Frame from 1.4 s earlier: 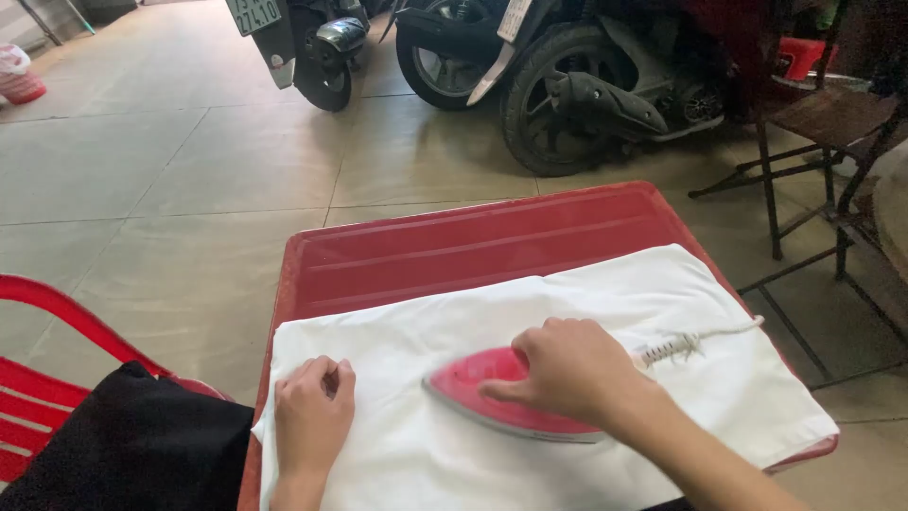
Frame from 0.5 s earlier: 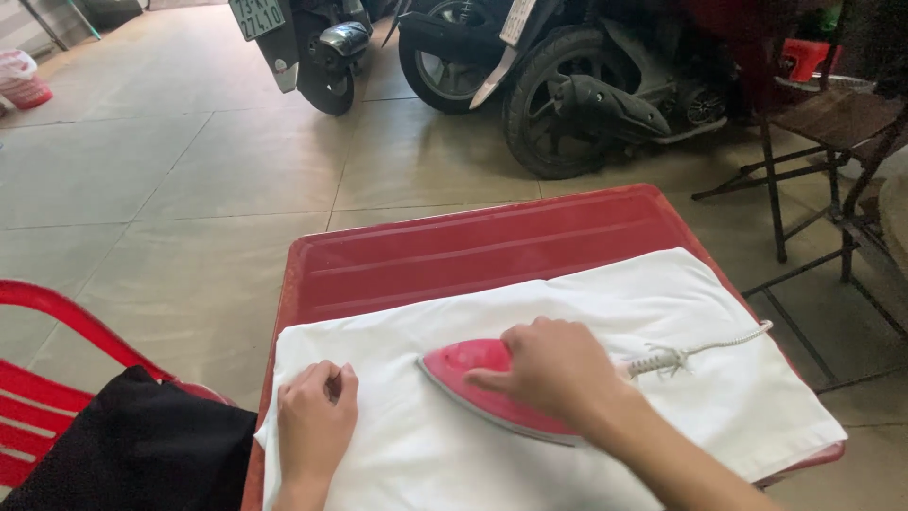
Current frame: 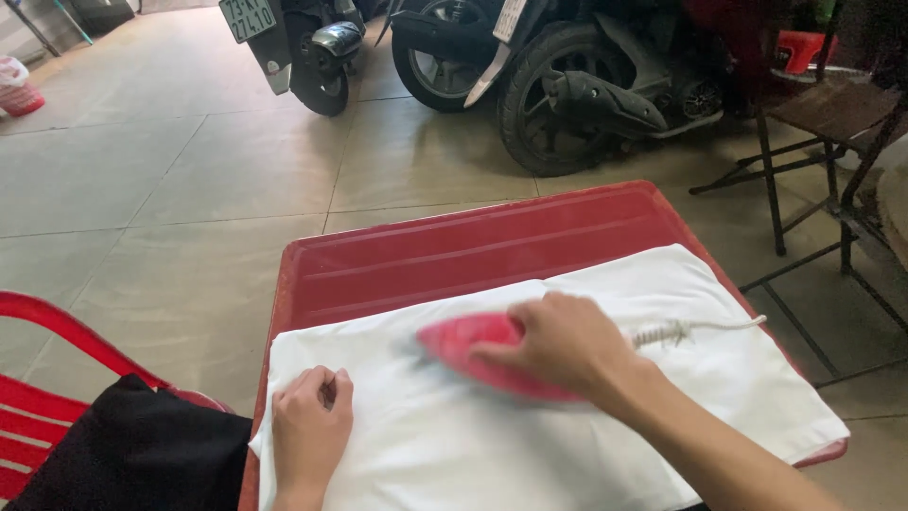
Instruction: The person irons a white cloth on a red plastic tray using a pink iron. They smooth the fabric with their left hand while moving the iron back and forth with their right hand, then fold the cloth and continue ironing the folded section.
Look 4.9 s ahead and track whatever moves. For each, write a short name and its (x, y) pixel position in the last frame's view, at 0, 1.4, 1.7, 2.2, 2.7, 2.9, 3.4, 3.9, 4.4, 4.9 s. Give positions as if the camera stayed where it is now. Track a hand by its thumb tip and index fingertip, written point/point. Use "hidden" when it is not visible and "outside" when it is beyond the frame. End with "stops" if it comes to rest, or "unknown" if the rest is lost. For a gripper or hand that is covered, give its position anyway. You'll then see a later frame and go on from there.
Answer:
pink iron: (518, 355) (528, 386) (528, 459) (528, 371) (529, 388) (543, 447) (504, 382) (497, 488) (429, 486) (445, 484)
left hand: (342, 375)/(338, 402) (343, 373)/(337, 401) (343, 374)/(339, 401) (342, 372)/(336, 400) (344, 373)/(338, 400) (343, 371)/(339, 398) (342, 373)/(336, 401) (340, 370)/(335, 400) (281, 369)/(277, 397) (272, 375)/(260, 400)
right hand: (474, 352)/(538, 353) (475, 385)/(538, 379) (484, 496)/(555, 465) (475, 369)/(541, 360) (482, 394)/(543, 385) (514, 493)/(565, 449) (449, 383)/(527, 372) (504, 494)/(507, 492) outside/(454, 487) outside/(466, 478)

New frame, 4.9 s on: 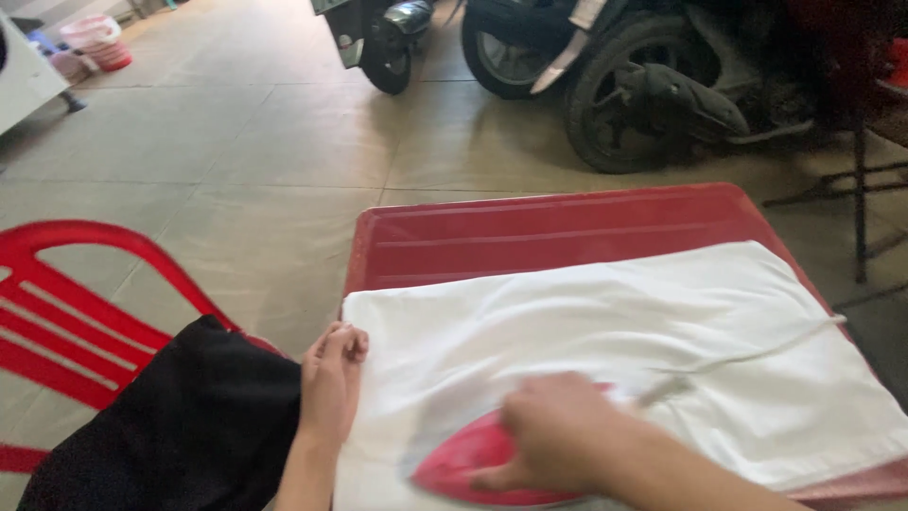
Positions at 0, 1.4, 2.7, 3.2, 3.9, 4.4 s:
pink iron: (516, 453) (547, 433) (698, 395) (552, 433) (592, 379) (626, 365)
left hand: (352, 329)/(341, 351) (370, 328)/(377, 356) (411, 340)/(399, 368) (419, 341)/(408, 368) stops
right hand: (473, 486)/(535, 451) (500, 459)/(567, 439) (634, 382)/(715, 395) (502, 458)/(570, 438) (542, 370)/(621, 378) (566, 341)/(638, 360)

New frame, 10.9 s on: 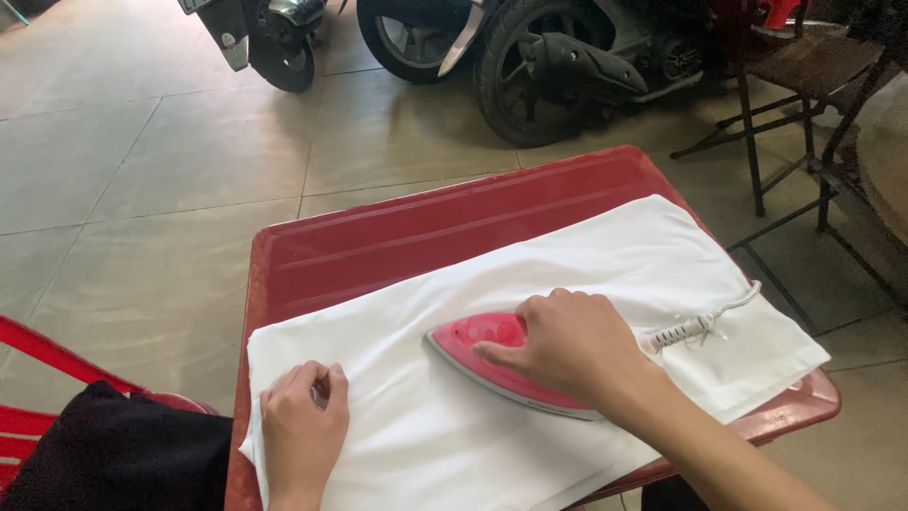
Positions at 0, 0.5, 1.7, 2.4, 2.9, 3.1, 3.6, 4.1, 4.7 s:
right hand: (480, 346)/(555, 355) (478, 350)/(555, 354) (479, 349)/(553, 355) (479, 349)/(552, 356) (477, 346)/(554, 354) (474, 341)/(552, 354) (473, 367)/(552, 363) (473, 355)/(547, 361) (475, 357)/(546, 363)

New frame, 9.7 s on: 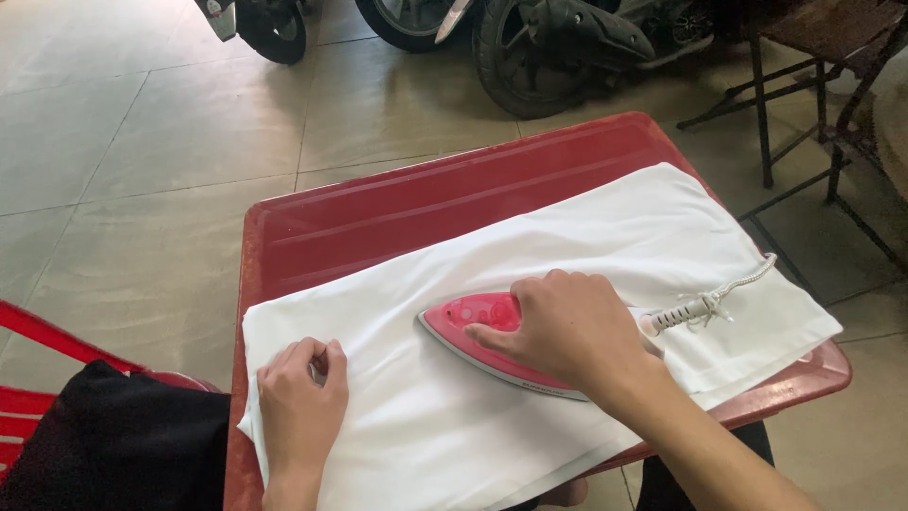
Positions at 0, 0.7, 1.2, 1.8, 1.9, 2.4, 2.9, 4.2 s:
pink iron: (524, 342) (526, 342) (525, 342) (525, 341) (525, 340) (528, 342) (522, 346) (508, 370)
right hand: (472, 329)/(548, 334) (472, 328)/(551, 335) (471, 329)/(550, 335) (471, 326)/(548, 335) (471, 325)/(549, 334) (470, 323)/(549, 335) (467, 334)/(545, 341) (459, 390)/(536, 366)

